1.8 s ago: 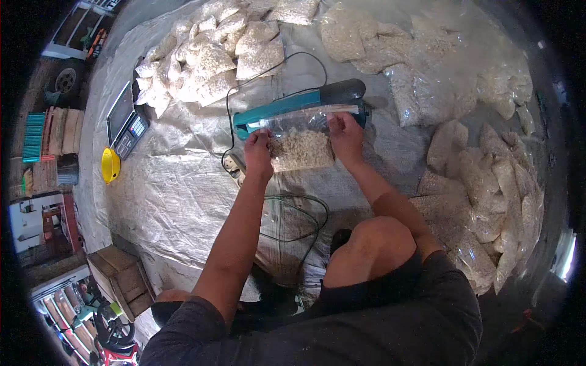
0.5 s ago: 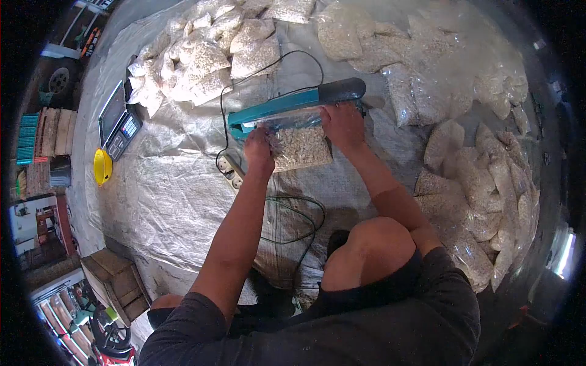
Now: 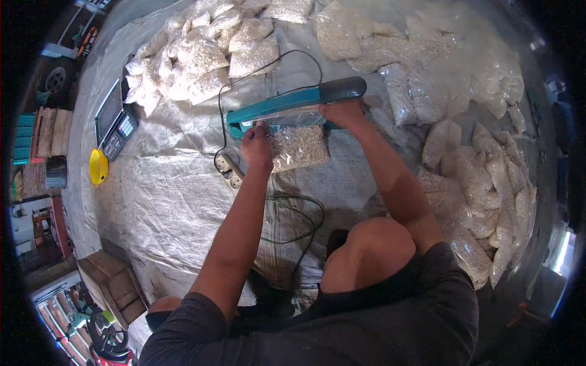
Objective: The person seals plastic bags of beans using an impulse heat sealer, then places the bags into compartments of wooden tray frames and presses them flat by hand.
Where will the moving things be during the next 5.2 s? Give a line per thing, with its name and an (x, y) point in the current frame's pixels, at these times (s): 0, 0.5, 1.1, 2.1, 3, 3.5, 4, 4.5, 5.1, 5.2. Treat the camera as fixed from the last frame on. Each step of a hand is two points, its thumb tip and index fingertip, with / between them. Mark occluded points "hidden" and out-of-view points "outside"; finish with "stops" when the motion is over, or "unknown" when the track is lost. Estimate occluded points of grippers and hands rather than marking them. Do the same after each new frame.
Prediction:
clear plastic bag of beans: (297, 144) (297, 145) (294, 140) (311, 161) (305, 146) stops
left hand: (260, 122)/(265, 129) (260, 124)/(263, 128) (282, 154)/(281, 159) (299, 135)/(287, 133) (266, 124)/(270, 126) (270, 123)/(273, 125) (266, 121)/(273, 123) (270, 122)/(273, 123) (275, 125)/(279, 132) (275, 125)/(279, 131)
right hand: (319, 106)/(327, 99) (320, 109)/(325, 95) (278, 178)/(282, 147) (338, 146)/(338, 141) (329, 113)/(331, 113) (330, 116)/(333, 116) (337, 108)/(339, 107) (339, 107)/(341, 105) (332, 136)/(343, 131) (330, 140)/(340, 134)

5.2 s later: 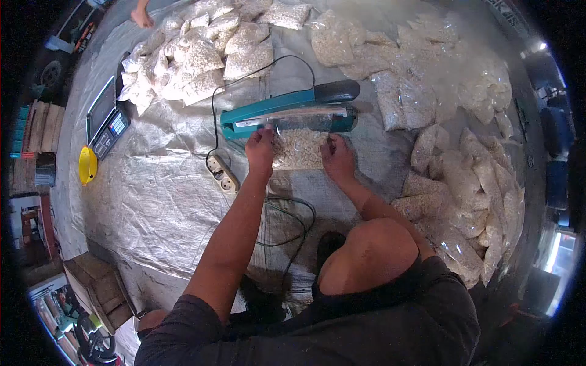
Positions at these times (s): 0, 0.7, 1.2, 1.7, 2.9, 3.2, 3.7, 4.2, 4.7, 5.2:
teal impulse heat sealer: (289, 111) (289, 111) (289, 111) (289, 111) (286, 118) (280, 116) (275, 115) stops
left hand: (268, 127)/(272, 133) (266, 125)/(269, 130) (265, 129)/(269, 135) (265, 140)/(266, 142) (239, 264)/(235, 234) (239, 228)/(237, 195) (232, 229)/(244, 202) (226, 220)/(236, 195) stops
right hand: (322, 143)/(332, 138) (319, 148)/(329, 139) (320, 148)/(329, 139) (344, 133)/(351, 129) (325, 91)/(336, 88) (324, 95)/(335, 86) (324, 95)/(333, 88) stops

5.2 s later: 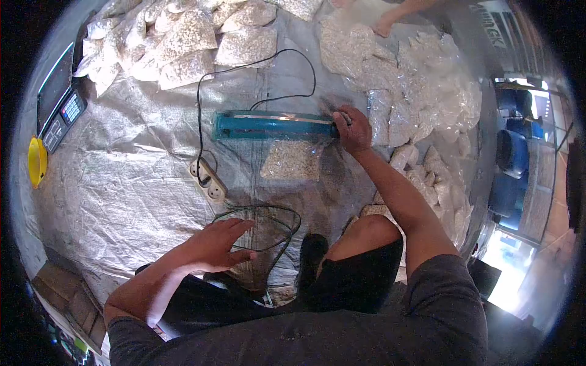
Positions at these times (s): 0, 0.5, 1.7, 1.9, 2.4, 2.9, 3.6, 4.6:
left hand: (255, 256)/(251, 222) (254, 256)/(250, 223) (255, 257)/(251, 223) (255, 258)/(250, 223) (258, 273)/(253, 234) (266, 310)/(255, 269) (262, 316)/(249, 276) (274, 138)/(269, 139)
right hand: (336, 115)/(341, 109) (335, 115)/(342, 109) (336, 114)/(341, 108) (335, 115)/(341, 108) (335, 117)/(340, 110) (340, 112)/(350, 105) (406, 135)/(406, 125) (327, 144)/(330, 142)

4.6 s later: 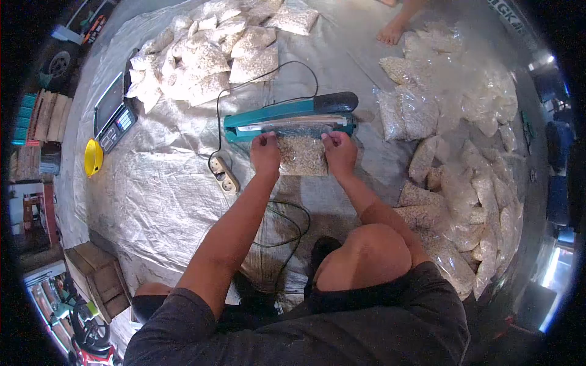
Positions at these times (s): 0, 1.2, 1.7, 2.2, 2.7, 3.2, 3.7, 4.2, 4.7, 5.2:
clear plastic bag of beans: (302, 154) (305, 173) (333, 181) (339, 182) (334, 176) (333, 176) (332, 176) (334, 177) (336, 176) (223, 235)
left hand: (271, 133)/(270, 136) (284, 163)/(283, 161) (274, 175)/(301, 177) (326, 186)/(314, 165) (352, 190)/(346, 164) (357, 189)/(351, 163) (347, 190)/(335, 164) (354, 189)/(346, 164) (311, 171)/(306, 167) (182, 202)/(240, 201)
right hand: (324, 135)/(330, 135) (317, 187)/(309, 190) (340, 183)/(332, 172) (362, 185)/(367, 183) (368, 178)/(369, 178) (366, 179)/(369, 176) (361, 178)/(365, 177) (365, 181)/(367, 181) (347, 181)/(353, 174) (171, 234)/(187, 189)

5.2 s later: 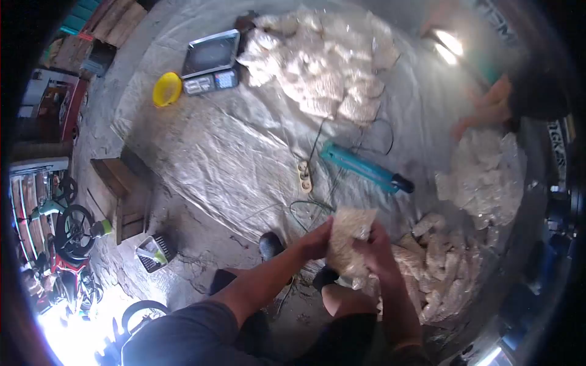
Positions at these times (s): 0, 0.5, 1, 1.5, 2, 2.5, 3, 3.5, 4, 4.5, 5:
right hand: (350, 242)/(353, 223) (48, 284)/(104, 218) unknown

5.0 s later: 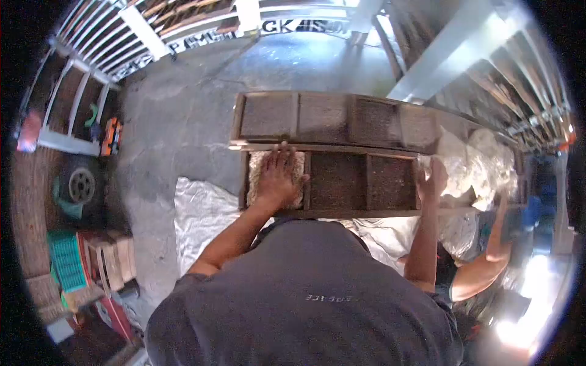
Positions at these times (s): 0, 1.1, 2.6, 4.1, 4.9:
clear plastic bag of beans: (445, 178) (437, 174) (438, 174) (289, 174) (267, 111)
left hand: (305, 176)/(290, 147) (309, 184)/(293, 154) (288, 187)/(275, 155) (257, 179)/(263, 176) (256, 107)/(254, 106)
right hand: (424, 167)/(434, 158) (420, 169)/(431, 161) (432, 168)/(435, 163) (304, 149)/(302, 143) (279, 105)/(278, 93)

